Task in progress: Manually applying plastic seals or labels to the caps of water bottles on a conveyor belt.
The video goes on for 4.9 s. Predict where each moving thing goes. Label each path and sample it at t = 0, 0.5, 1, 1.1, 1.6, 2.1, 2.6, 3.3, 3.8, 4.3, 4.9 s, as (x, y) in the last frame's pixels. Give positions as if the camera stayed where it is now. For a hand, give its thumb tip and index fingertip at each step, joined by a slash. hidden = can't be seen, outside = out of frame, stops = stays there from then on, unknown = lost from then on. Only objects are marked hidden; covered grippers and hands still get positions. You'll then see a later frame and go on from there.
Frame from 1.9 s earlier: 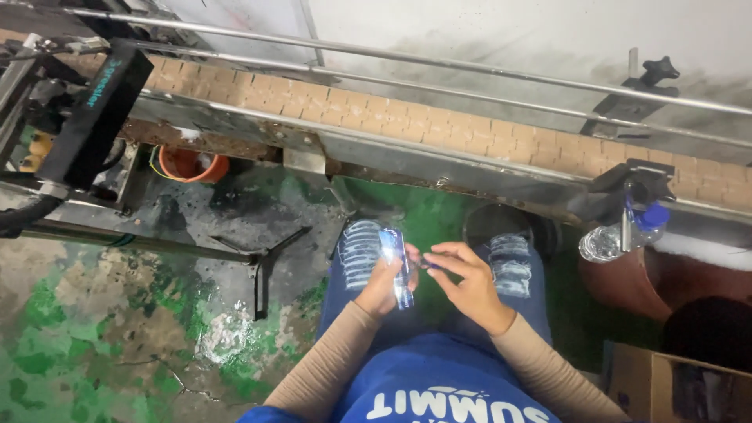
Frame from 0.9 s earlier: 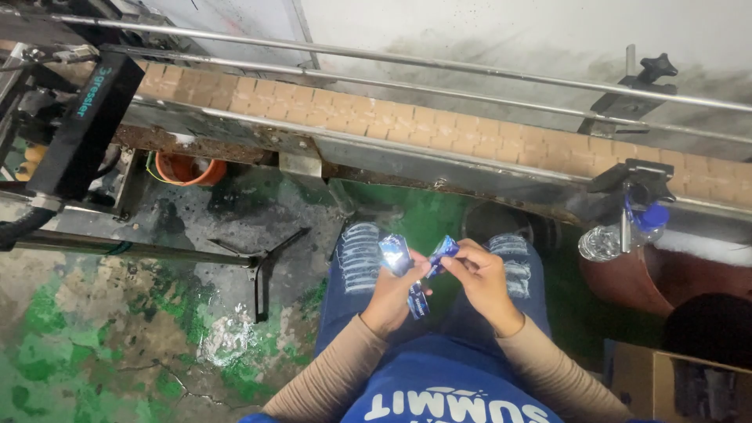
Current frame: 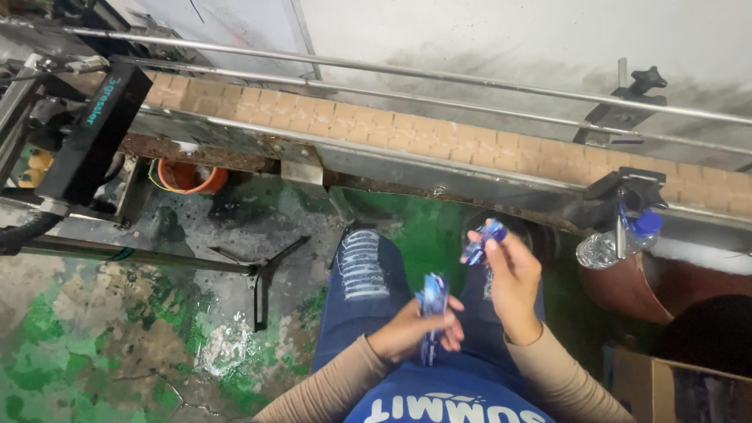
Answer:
bunch of blue plastic labels: (432, 315) (434, 333) (433, 339) (432, 342) (451, 339) (477, 306) (474, 292) (459, 285) (441, 284) stops
blue plastic sleeve label: (483, 241) (421, 284) (424, 301) (424, 305) (440, 286) (531, 286) (518, 279) (502, 276) (485, 275) (494, 276) (471, 182)
left hand: (453, 315)/(460, 308) (460, 353)/(466, 343) (462, 358)/(448, 357) (459, 355)/(449, 351) (476, 333)/(476, 355) (491, 301)/(499, 309) (486, 293)/(488, 294) (473, 280)/(473, 281) (456, 278)/(453, 279) stops
right hand: (485, 244)/(482, 227) (433, 341)/(414, 293) (437, 335)/(423, 307) (436, 333)/(422, 310) (460, 345)/(451, 287) (545, 290)/(537, 284) (523, 289)/(526, 274) (510, 285)/(512, 273) (493, 285)/(497, 284) (492, 285)/(496, 283) (467, 203)/(470, 190)

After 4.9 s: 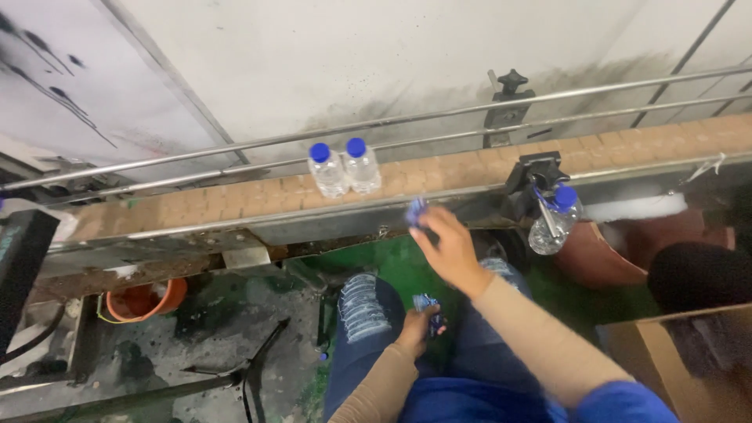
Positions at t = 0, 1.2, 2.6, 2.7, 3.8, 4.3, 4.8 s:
bunch of blue plastic labels: (429, 314) (424, 310) (426, 307) (426, 307) (426, 305) (425, 306) (413, 299)
blue plastic sleeve label: (416, 213) hidden (608, 140) (608, 140) hidden hidden hidden
blue plastic sleeve label: hidden hidden (434, 285) (434, 286) (361, 151) (418, 158) (473, 164)
left hand: (439, 306)/(437, 309) (431, 299)/(431, 300) (432, 303)/(437, 300) (434, 301)/(438, 300) (435, 298)/(439, 303) (432, 296)/(433, 299) (415, 285)/(423, 288)
right hand: (413, 233)/(411, 220) (413, 195)/(401, 170) (436, 279)/(437, 281) (436, 279)/(436, 280) (358, 161)/(339, 134) (405, 184)/(385, 147) (418, 295)/(423, 290)

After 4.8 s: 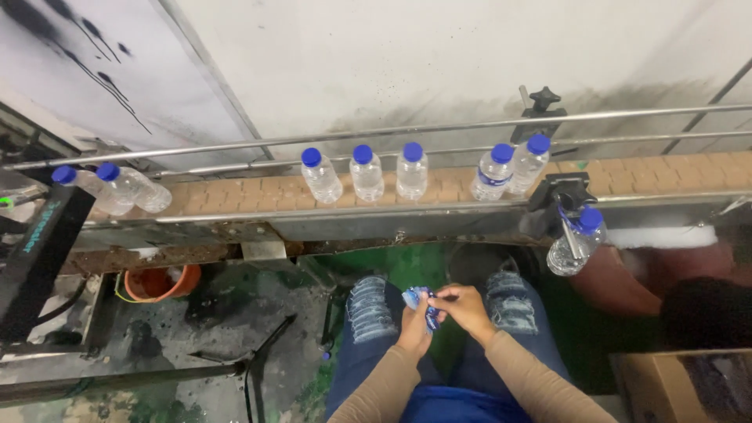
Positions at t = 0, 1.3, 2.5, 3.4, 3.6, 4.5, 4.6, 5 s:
blue plastic sleeve label: (430, 298) hidden (739, 156) (739, 156) (739, 156) hidden hidden hidden
blue plastic sleeve label: hidden hidden (389, 162) (555, 171) (590, 173) stops
blue plastic sleeve label: hidden hidden hidden hidden hidden (376, 141) (392, 146) (438, 177)
left hand: (424, 292)/(432, 295) (441, 305)/(442, 305) (428, 302)/(438, 301) (435, 298)/(437, 302) (431, 296)/(432, 295) (427, 292)/(434, 299) (429, 292)/(435, 299) (425, 301)/(432, 297)
right hand: (427, 302)/(432, 298) (462, 192)/(459, 156) (384, 175)/(384, 172) (442, 197)/(442, 176) (423, 291)/(434, 261) (386, 153)/(389, 147) (397, 158)/(399, 144) (446, 183)/(438, 161)

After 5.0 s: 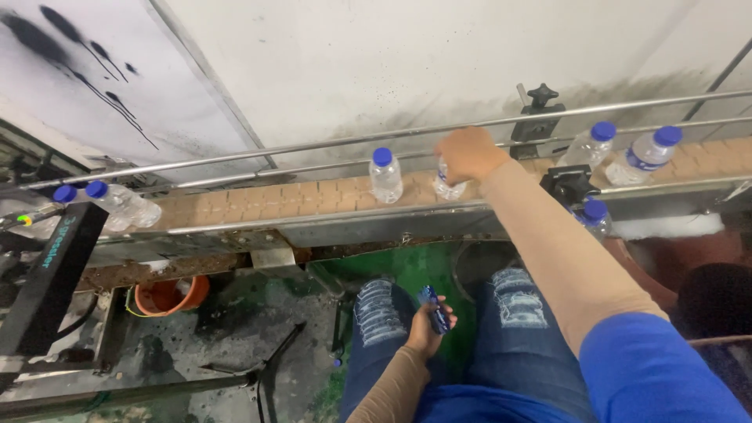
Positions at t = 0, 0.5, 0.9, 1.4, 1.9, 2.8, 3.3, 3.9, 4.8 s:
blue plastic sleeve label: (447, 175) (555, 158) (555, 158) (555, 158) (555, 158) hidden hidden hidden hidden
blue plastic sleeve label: hidden hidden (451, 299) (449, 296) (450, 299) (404, 217) (401, 155) (473, 158) (603, 163)
right hand: (451, 182)/(442, 161) (436, 290)/(440, 267) (450, 296)/(448, 298) (450, 287)/(448, 291) (455, 293)/(447, 291) (416, 229)/(414, 223) (430, 165)/(404, 145) (463, 181)/(471, 133) (472, 164)/(476, 165)

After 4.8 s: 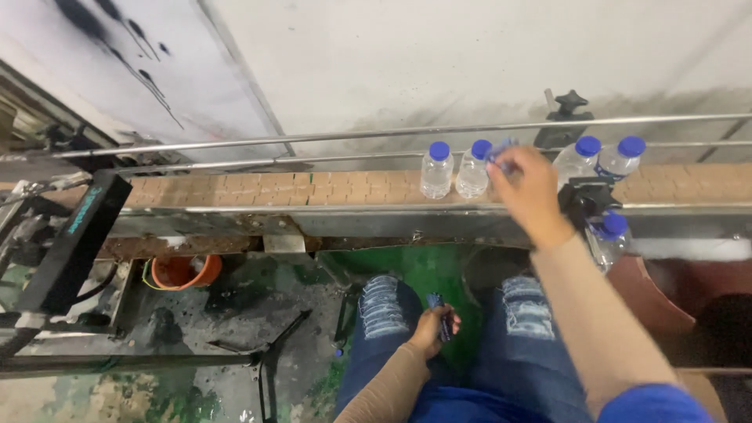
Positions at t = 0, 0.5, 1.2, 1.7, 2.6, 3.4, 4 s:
blue plastic sleeve label: (501, 154) (527, 177) hidden hidden hidden hidden hidden
blue plastic sleeve label: hidden hidden (450, 306) (474, 290) hidden hidden hidden
right hand: (491, 170)/(495, 171) (530, 185)/(526, 160) (448, 308)/(455, 298) (479, 280)/(477, 281) (458, 328)/(450, 333) stops

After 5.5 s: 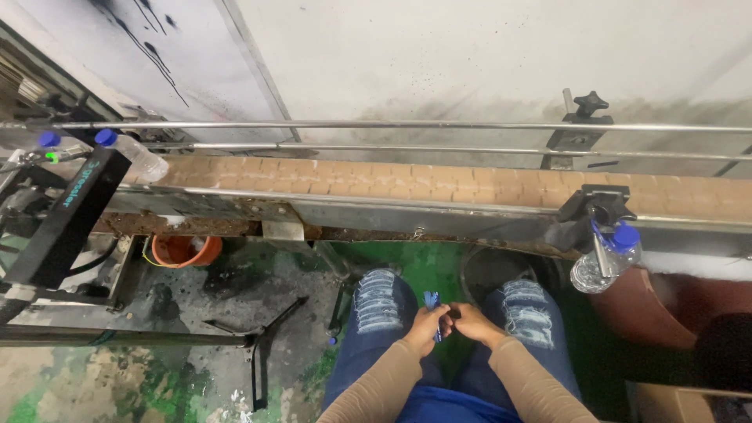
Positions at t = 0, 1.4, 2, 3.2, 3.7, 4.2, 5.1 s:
bunch of blue plastic labels: (434, 315) (433, 315) (434, 315) (434, 314) (434, 314) (432, 312) (450, 316)
left hand: (447, 306)/(450, 312) (447, 306)/(449, 313) (447, 306)/(450, 313) (447, 307)/(450, 311) (447, 307)/(449, 311) (439, 315)/(446, 307) (461, 315)/(463, 312)
right hand: (451, 322)/(442, 323) (452, 321)/(445, 325) (452, 321)/(443, 324) (452, 322)/(442, 322) (452, 321)/(443, 323) (455, 303)/(447, 303) (403, 153)/(405, 150)

